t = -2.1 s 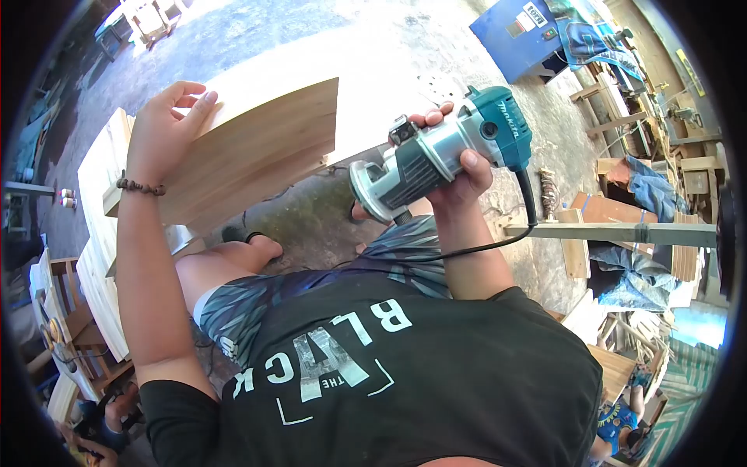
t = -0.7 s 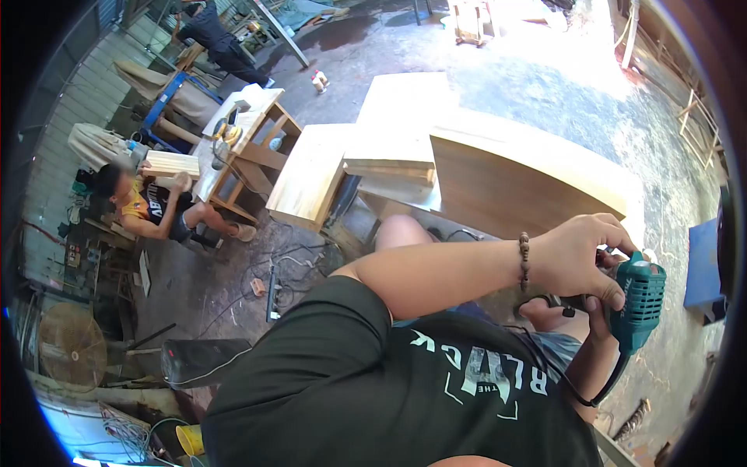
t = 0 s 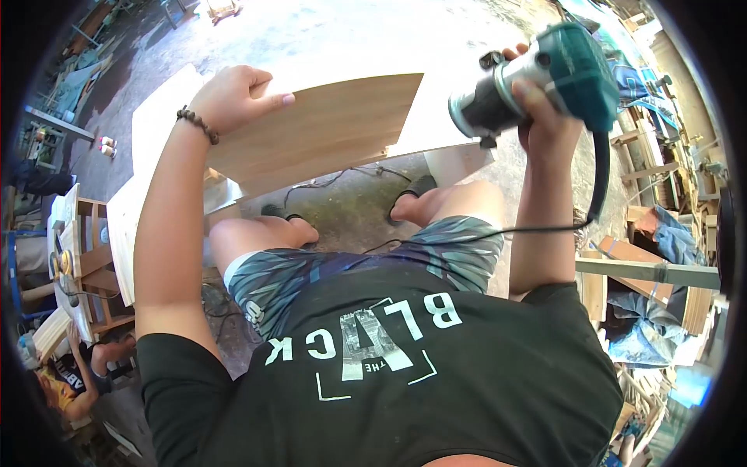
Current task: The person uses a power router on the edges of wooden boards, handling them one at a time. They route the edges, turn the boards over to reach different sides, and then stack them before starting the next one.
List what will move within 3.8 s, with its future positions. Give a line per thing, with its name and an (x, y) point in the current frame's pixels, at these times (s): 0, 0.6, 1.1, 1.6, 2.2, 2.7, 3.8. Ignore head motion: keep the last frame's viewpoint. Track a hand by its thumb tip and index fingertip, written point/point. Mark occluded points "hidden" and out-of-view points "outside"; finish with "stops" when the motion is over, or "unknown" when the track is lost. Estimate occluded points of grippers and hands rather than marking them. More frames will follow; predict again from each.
teal and silver Makita trim router: (537, 86) (491, 28) (475, 28) (472, 25) (405, 23) (451, 30) (505, 39)
left hand: (281, 104)/(262, 91) (286, 121)/(258, 100) stops
right hand: (517, 84)/(530, 50) (474, 24)/outside (463, 17)/outside (462, 16)/outside outside (454, 2)/outside (487, 27)/(492, 1)

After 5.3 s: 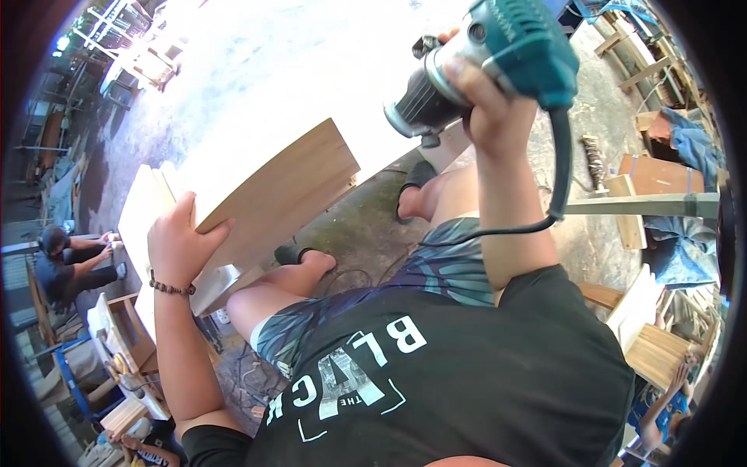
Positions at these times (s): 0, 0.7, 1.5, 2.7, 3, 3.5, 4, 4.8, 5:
teal and silver Makita trim router: (481, 72) (483, 119) (488, 123) (474, 133) (478, 134) (486, 129) (501, 133) (379, 21) (327, 24)
laminated wooden board: (271, 201) (330, 170) (328, 175) (262, 227) (276, 217) (268, 210) (299, 168) (253, 206) (249, 216)
left hand: (221, 222)/(196, 211) (322, 137)/(334, 106) (336, 133)/(329, 89) (233, 259)/(202, 250) (264, 226)/(272, 180) (237, 187)/(254, 185) (268, 186)/(233, 159) (251, 182)/(216, 169) (250, 192)/(220, 177)
right hand: (453, 70)/(462, 30) (470, 119)/(465, 94) (474, 127)/(473, 101) (465, 130)/(477, 95) (469, 128)/(482, 95) (474, 128)/(486, 96) (488, 132)/(504, 98) (351, 9)/outside (310, 13)/outside

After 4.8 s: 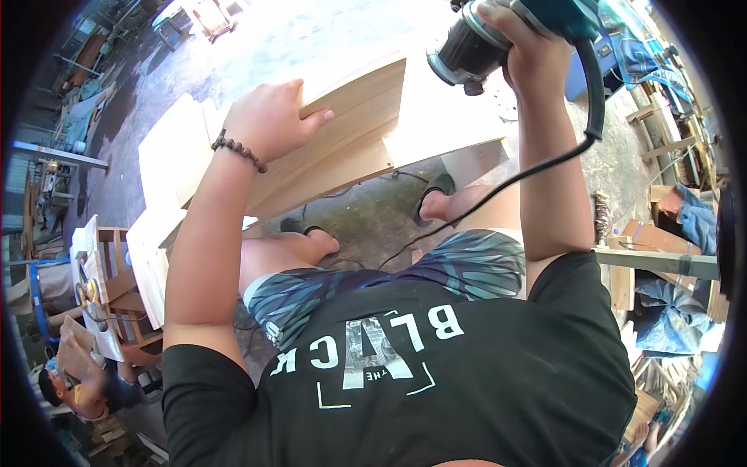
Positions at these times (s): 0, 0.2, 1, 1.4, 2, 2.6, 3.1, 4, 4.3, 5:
teal and silver Makita trim router: (502, 28) (462, 13) (451, 16) (424, 25) (404, 24) (420, 41) (497, 66) (524, 166) (570, 168) (590, 169)
laminated wooden board: (317, 142) (315, 149) (313, 146) (310, 151) (318, 143) (317, 149) (315, 149) (345, 153) (331, 156) (300, 116)
left hand: (328, 118)/(292, 98) (326, 125)/(296, 104) (320, 122)/(299, 100) (321, 122)/(300, 100) (320, 121)/(296, 105) (320, 124)/(299, 104) (322, 124)/(297, 102) (410, 107)/(397, 90) (381, 122)/(381, 95) (252, 76)/(221, 45)
right hand: (488, 11)/outside (454, 0)/outside (437, 6)/outside outside outside outside (456, 73)/(450, 64) (495, 161)/(505, 154) (550, 171)/(583, 148) (549, 188)/(562, 156)

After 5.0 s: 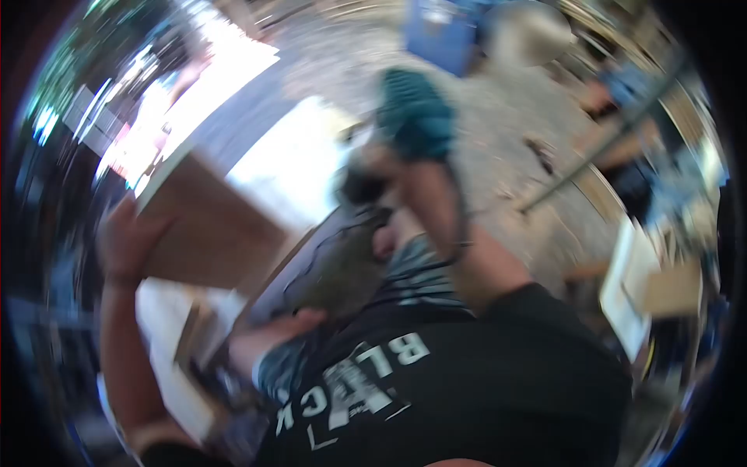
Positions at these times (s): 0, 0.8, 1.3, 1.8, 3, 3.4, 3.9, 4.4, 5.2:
teal and silver Makita trim router: (399, 134) (279, 188) (255, 181) (243, 178) (241, 191) (258, 211) (292, 242) (281, 266) (289, 260)
laminated wooden board: (204, 228) (211, 249) (211, 249) (211, 249) (211, 249) (201, 254) (226, 280) (222, 295) (218, 288)
left hand: (167, 216)/(144, 204) (220, 188)/(217, 145) (213, 178)/(225, 151) (199, 179)/(222, 147) (193, 187)/(214, 146) (176, 215)/(162, 211) (199, 244)/(170, 242) (203, 245)/(167, 257) (197, 242)/(164, 241)
right hand: (369, 175)/(374, 143) (265, 229)/(267, 151) (244, 213)/(255, 144) (236, 207)/(248, 141) (231, 237)/(230, 161) (244, 250)/(249, 179) (285, 287)/(278, 200) (273, 307)/(267, 235) (282, 305)/(272, 220)

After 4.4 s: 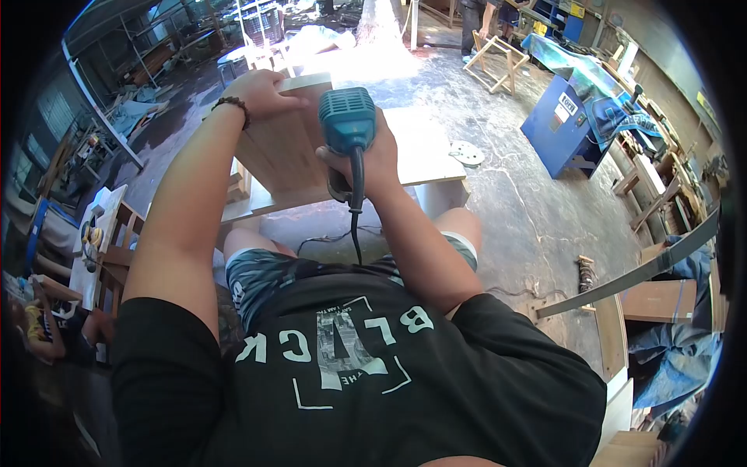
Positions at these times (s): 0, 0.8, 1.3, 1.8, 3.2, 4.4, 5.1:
teal and silver Makita trim router: (347, 134) (354, 135) (356, 128) (351, 133) (318, 75) (339, 7) (321, 25)
laminated wooden board: (286, 142) (285, 142) (289, 139) (290, 142) (266, 99) (263, 102) (258, 100)
left hand: (303, 104)/(272, 98) (300, 102)/(277, 91) (300, 103)/(278, 89) (301, 103)/(275, 93) (294, 45)/(323, 55) (283, 87)/(268, 78) (281, 88)/(267, 76)
right hand: (320, 152)/(353, 113) (326, 155)/(362, 109) (334, 148)/(375, 104) (326, 153)/(368, 107) (293, 94)/(325, 64) outside (313, 0)/outside

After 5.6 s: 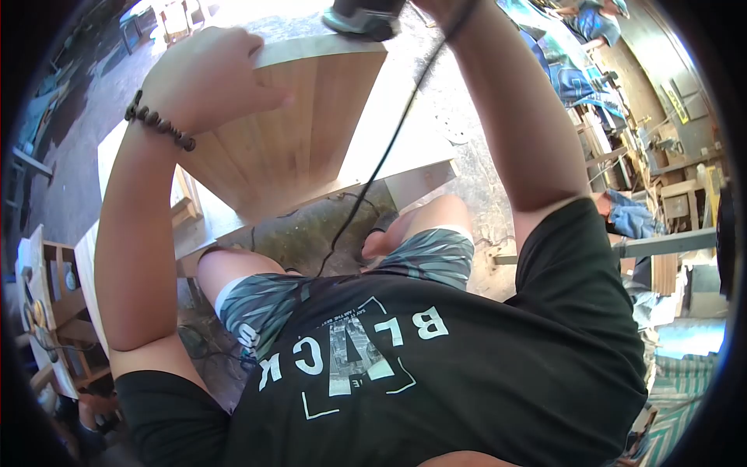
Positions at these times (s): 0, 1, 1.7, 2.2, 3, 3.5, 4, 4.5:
teal and silver Makita trim router: (366, 14) (402, 20) (472, 136) (454, 148) (469, 159) (466, 158) (463, 157) (455, 159)
laminated wooden board: (278, 131) (274, 139) (327, 119) (428, 122) (403, 128) (418, 126) (313, 106) (337, 110)
left hand: (276, 92)/(245, 58) (278, 99)/(240, 61) (283, 90)/(254, 63) (386, 80)/(402, 45) (365, 78)/(367, 42) (382, 60)/(366, 39) (362, 141)/(364, 125) (322, 117)/(321, 80)
right hand: outside outside (454, 132)/(465, 110) (440, 145)/(443, 142) (453, 154)/(456, 154) (448, 154)/(452, 152) (444, 156)/(449, 155) (437, 159)/(457, 143)

